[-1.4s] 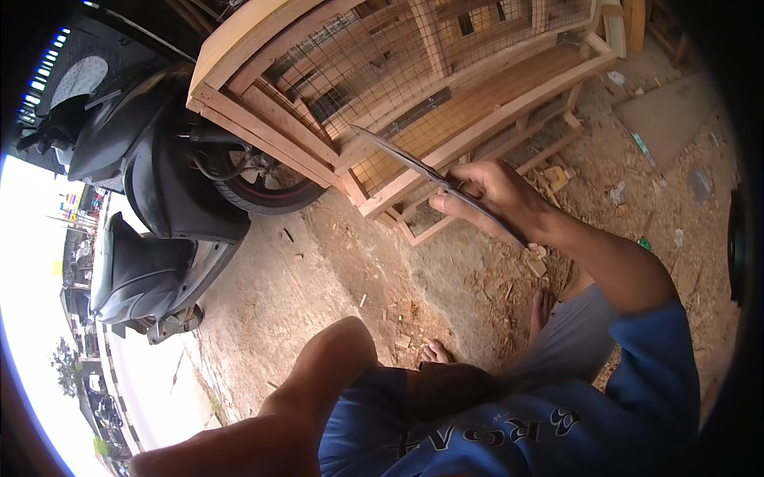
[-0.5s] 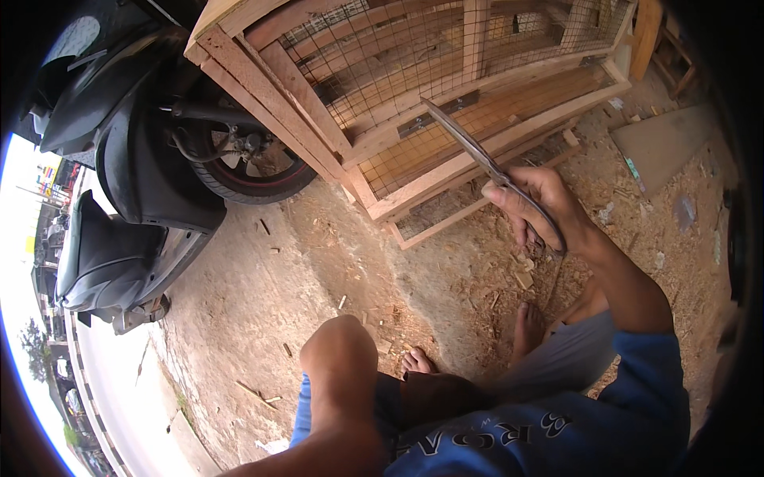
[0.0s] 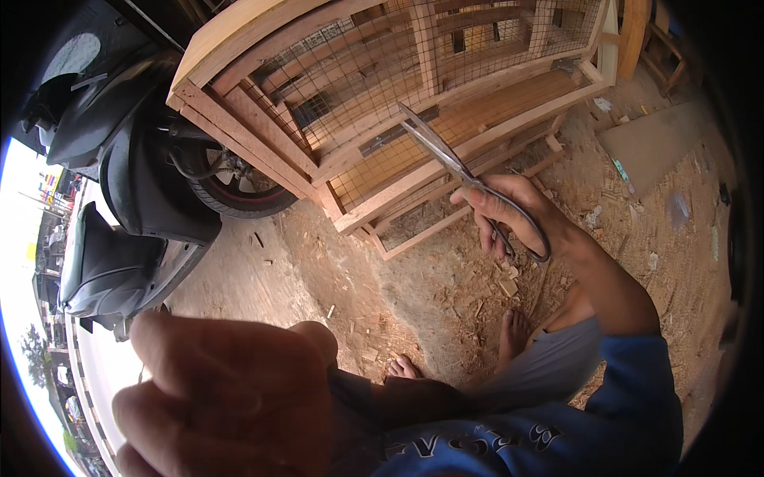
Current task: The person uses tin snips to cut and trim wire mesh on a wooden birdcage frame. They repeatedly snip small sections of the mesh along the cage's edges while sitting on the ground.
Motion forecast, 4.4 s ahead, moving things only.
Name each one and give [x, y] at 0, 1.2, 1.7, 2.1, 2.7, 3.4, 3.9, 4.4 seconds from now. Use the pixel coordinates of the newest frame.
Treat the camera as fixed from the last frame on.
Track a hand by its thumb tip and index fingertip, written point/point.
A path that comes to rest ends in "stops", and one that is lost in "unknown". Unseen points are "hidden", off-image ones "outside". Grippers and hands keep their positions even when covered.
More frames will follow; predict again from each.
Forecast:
metal tin snips with loop handles: [470, 181] [448, 162] [438, 153] [429, 155] [434, 153] [436, 151] [432, 145] [428, 159]
left hand: outside/[312, 473] [447, 138]/[453, 145] [425, 123]/[438, 130] [411, 117]/[428, 135] [408, 114]/[417, 130] [403, 112]/[417, 130] [399, 111]/[426, 121] [487, 173]/[451, 157]
right hand: [471, 190]/[477, 222] [454, 186]/[463, 205] [446, 172]/[453, 189] [444, 175]/[452, 192] [453, 176]/[468, 193] [436, 175]/[466, 196] [431, 155]/[465, 192] [427, 171]/[453, 202]

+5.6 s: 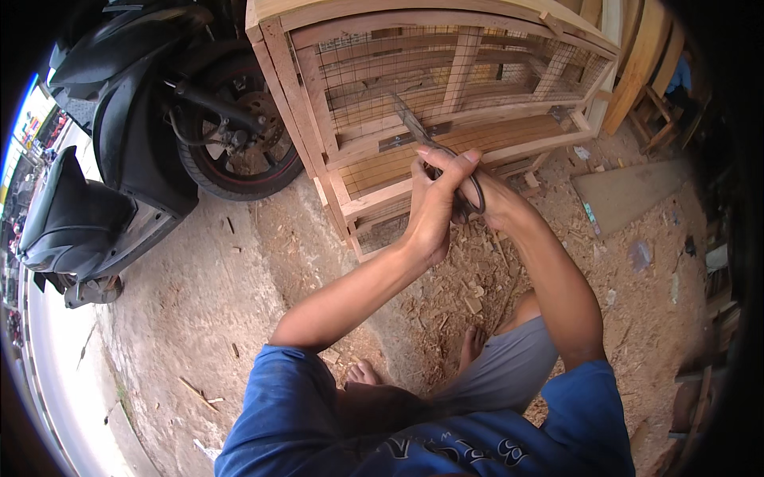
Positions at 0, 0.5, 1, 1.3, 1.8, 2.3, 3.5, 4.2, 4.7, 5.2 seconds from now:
metal tin snips with loop handles: [430, 144] [432, 149] [436, 152] [435, 155] [448, 167] [453, 183] [503, 176] [458, 170] [453, 162] [447, 152]
left hand: [468, 153]/[448, 159] [470, 160]/[449, 164] [470, 163]/[468, 173] [470, 170]/[461, 176] [491, 183]/[480, 191] [469, 179]/[451, 171] [417, 143]/[380, 116] [445, 163]/[427, 145] [452, 163]/[433, 142] [446, 150]/[429, 133]
right hand: [421, 149]/[426, 186] [420, 155]/[435, 191] [430, 152]/[439, 195] [426, 162]/[440, 201] [446, 176]/[449, 214] [462, 197]/[473, 231] [496, 190]/[509, 216] [465, 182]/[476, 217] [457, 172]/[465, 213] [448, 162]/[457, 197]

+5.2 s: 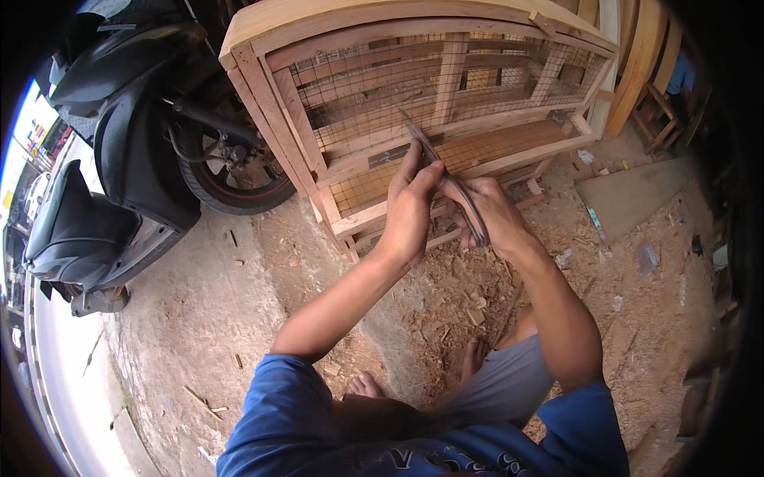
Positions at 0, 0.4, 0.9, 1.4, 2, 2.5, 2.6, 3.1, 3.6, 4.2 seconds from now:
metal tin snips with loop handles: [439, 166] [442, 165] [440, 163] [438, 165] [441, 167] [442, 169] [441, 169] [440, 168] [440, 172] [442, 181]
left hand: [437, 164]/[422, 145] [445, 168]/[419, 146] [448, 165]/[417, 144] [446, 164]/[417, 144] [464, 179]/[429, 158] [485, 197]/[465, 183] [484, 196]/[466, 183] [483, 192]/[470, 188] [481, 198]/[468, 194] [485, 207]/[469, 202]

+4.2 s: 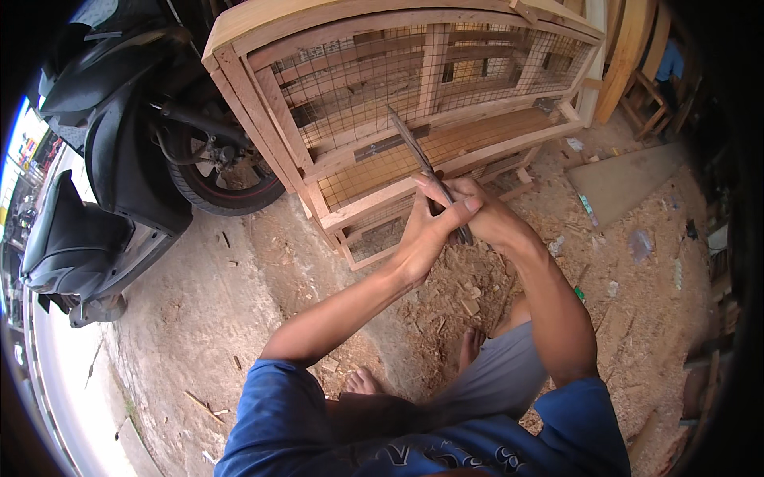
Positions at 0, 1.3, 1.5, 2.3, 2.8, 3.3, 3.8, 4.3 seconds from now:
metal tin snips with loop handles: [429, 172] [451, 174] [449, 167] [439, 159] [434, 146] [432, 139] [435, 140] [432, 149]
left hand: [471, 194]/[456, 191] [466, 174]/[478, 172] [457, 166]/[479, 169] [445, 153]/[469, 160] [438, 136]/[465, 145] [446, 135]/[465, 139] [447, 136]/[468, 138] [440, 157]/[458, 145]
right hand: [420, 178]/[436, 215] [470, 203]/[486, 188] [468, 198]/[483, 174] [456, 188]/[467, 159] [451, 170]/[464, 142] [456, 166]/[465, 135] [458, 169]/[469, 139] [446, 181]/[464, 160]

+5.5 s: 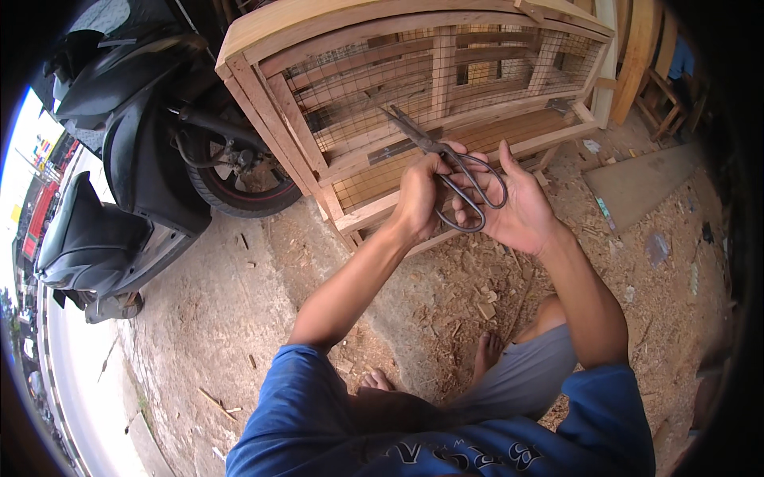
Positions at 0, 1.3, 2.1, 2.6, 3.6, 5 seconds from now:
metal tin snips with loop handles: [437, 148] [448, 168] [448, 177] [444, 167] [438, 154] [429, 161]
left hand: [446, 162]/[460, 148] [446, 147]/[466, 165] [452, 159]/[469, 174] [447, 151]/[466, 164] [441, 138]/[462, 153] [436, 142]/[461, 161]
right hand: [499, 147]/[453, 163] [486, 178]/[461, 210] [471, 184]/[474, 219] [473, 171]/[474, 208] [466, 153]/[473, 193] [454, 153]/[449, 198]

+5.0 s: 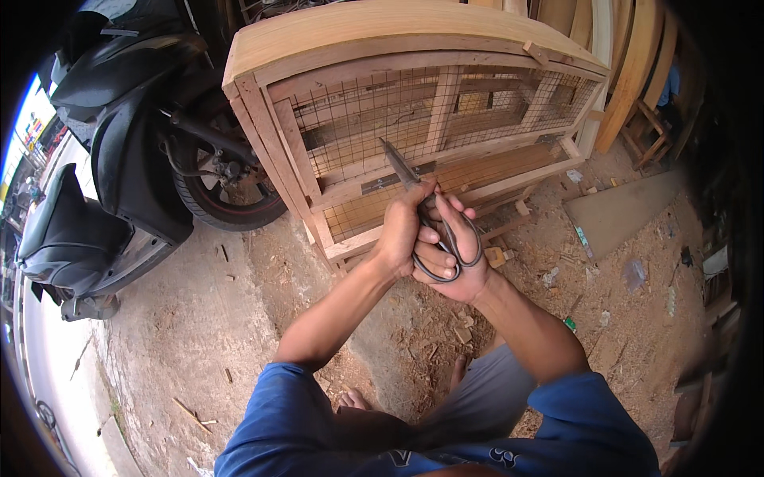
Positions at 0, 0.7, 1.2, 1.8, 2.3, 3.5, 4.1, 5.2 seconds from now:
metal tin snips with loop handles: [421, 196] [457, 218] [443, 220] [440, 199] [435, 184] [436, 195] [437, 190] [458, 215]
left hand: [429, 177]/[452, 197] [471, 222]/[483, 228] [450, 214]/[458, 202] [442, 186]/[466, 191] [432, 168]/[456, 175] [439, 192]/[469, 187] [443, 176]/[467, 187] [479, 223]/[467, 212]
right hand: [447, 190]/[438, 233] [475, 222]/[461, 267] [459, 258]/[464, 250] [455, 232]/[469, 210] [453, 215]/[470, 196] [450, 215]/[464, 192] [462, 205]/[469, 203] [458, 234]/[463, 247]

